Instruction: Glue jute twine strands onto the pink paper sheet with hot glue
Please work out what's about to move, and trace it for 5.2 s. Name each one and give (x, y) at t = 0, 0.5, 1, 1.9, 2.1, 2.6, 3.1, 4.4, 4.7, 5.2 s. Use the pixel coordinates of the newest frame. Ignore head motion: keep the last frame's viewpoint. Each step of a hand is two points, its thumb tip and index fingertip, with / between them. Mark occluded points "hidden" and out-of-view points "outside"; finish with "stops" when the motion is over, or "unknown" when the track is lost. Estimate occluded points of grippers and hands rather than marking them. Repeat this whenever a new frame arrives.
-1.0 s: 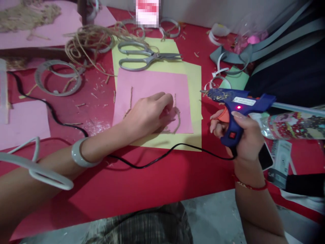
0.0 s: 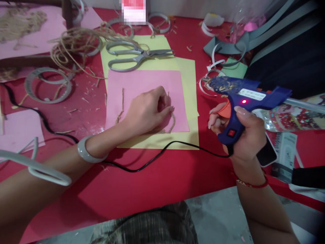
blue hot glue gun: (244, 100) (230, 98) (229, 96) (203, 114) stops
left hand: (170, 108)/(165, 106) (169, 92)/(157, 101) (166, 127)/(174, 109) (165, 126)/(176, 110) (165, 124)/(176, 111) (164, 127)/(172, 113) (164, 127)/(174, 113) (164, 126)/(172, 115) (164, 125)/(171, 116) (167, 128)/(173, 112)
right hand: (232, 107)/(215, 113) (221, 103)/(210, 114) (212, 103)/(214, 110) (184, 111)/(188, 118) (180, 109)/(180, 112) (178, 115)/(181, 118) (179, 114)/(179, 116) (177, 111)/(180, 113) (174, 109)/(179, 112) (188, 88)/(184, 100)

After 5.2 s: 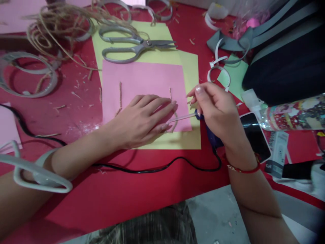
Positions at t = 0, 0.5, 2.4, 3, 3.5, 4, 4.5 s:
blue hot glue gun: (210, 130) (211, 118) (216, 122) (213, 124) stops
grey scissors: (134, 45) (134, 45) (134, 45) (139, 52) (157, 44) (166, 70) (113, 68)
loose bundle of jute twine: (60, 26) (60, 26) (53, 9) outside outside outside outside
left hand: (170, 127)/(175, 110) (128, 88)/(142, 94) (64, 41)/(80, 47) unknown
right hand: (194, 86)/(188, 98) (198, 122)/(210, 110) (214, 128)/(212, 120) (110, 50)/(102, 49) (138, 30)/(132, 13) (149, 61)/(159, 65) (87, 93)/(115, 67)

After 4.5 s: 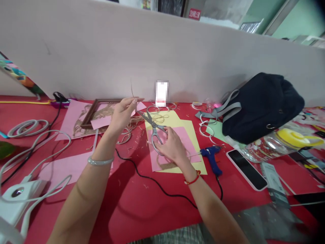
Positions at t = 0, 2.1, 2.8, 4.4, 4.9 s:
grey scissors: (156, 130) (162, 130) (163, 131) (177, 129) (188, 129)
loose bundle of jute twine: (137, 122) (152, 121) (152, 120) (152, 122) (144, 122)
left hand: (138, 99)/(143, 100) (156, 113)/(149, 123) (155, 110)/(150, 119) (150, 112)/(147, 120) (96, 86)/(104, 93)
right hand: (151, 141)/(161, 131) (161, 131)/(158, 140) (163, 128)/(161, 142) (174, 120)/(172, 135) (186, 131)/(191, 133)

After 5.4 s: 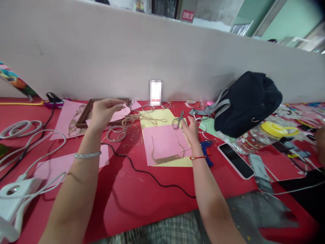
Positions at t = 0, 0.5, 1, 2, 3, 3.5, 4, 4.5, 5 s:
blue hot glue gun: (206, 148) (202, 148) (210, 148) (198, 142) (221, 167) (207, 161) (212, 163) (207, 167) (196, 164)
pink paper sheet with twine outline: (166, 144) (166, 144) (166, 144) (165, 144) (164, 160) (161, 159) stops
short jute twine strand: (118, 104) (164, 133) (165, 134) (147, 128) (142, 143) (148, 144) (154, 144) (160, 145) (158, 147)
left hand: (126, 105)/(124, 103) (170, 135)/(165, 127) (166, 137)/(163, 139) (150, 130)/(146, 131) (145, 144)/(138, 148) unknown

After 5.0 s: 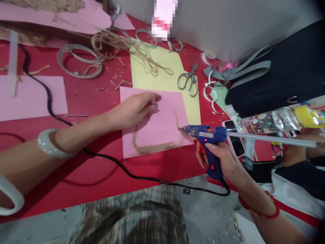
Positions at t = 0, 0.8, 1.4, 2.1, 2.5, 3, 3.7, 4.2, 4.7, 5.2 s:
blue hot glue gun: (208, 139) (206, 139) (208, 142) (209, 146) (209, 148) (210, 151) (211, 156) (210, 159) (220, 163) (231, 184)
right hand: (201, 142)/(198, 154) (199, 142)/(199, 155) (201, 145)/(202, 161) (202, 150)/(204, 166) (202, 151)/(206, 171) (202, 154)/(206, 176) (203, 159)/(208, 180) (202, 162)/(208, 185) (213, 168)/(215, 188) (220, 188)/(205, 187)

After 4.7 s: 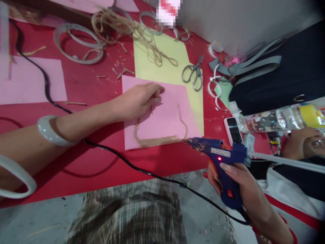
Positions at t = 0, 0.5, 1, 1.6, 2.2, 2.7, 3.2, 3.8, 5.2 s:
blue hot glue gun: (222, 157) (231, 177) (117, 86) (111, 69) stops
short jute twine strand: (156, 98) (157, 91) (167, 92) (185, 93) (196, 118) (196, 122) (190, 125) (197, 126) (198, 122)
left hand: (161, 101)/(161, 102) (166, 95)/(154, 100) unknown
right hand: (215, 162)/(215, 181) (222, 181)/(205, 180) (106, 104)/(129, 97) (201, 67)/(186, 81) (205, 104)/(197, 109) (207, 107)/(197, 110) (202, 106)/(192, 101) (203, 112)/(198, 116) (196, 124)/(193, 125)

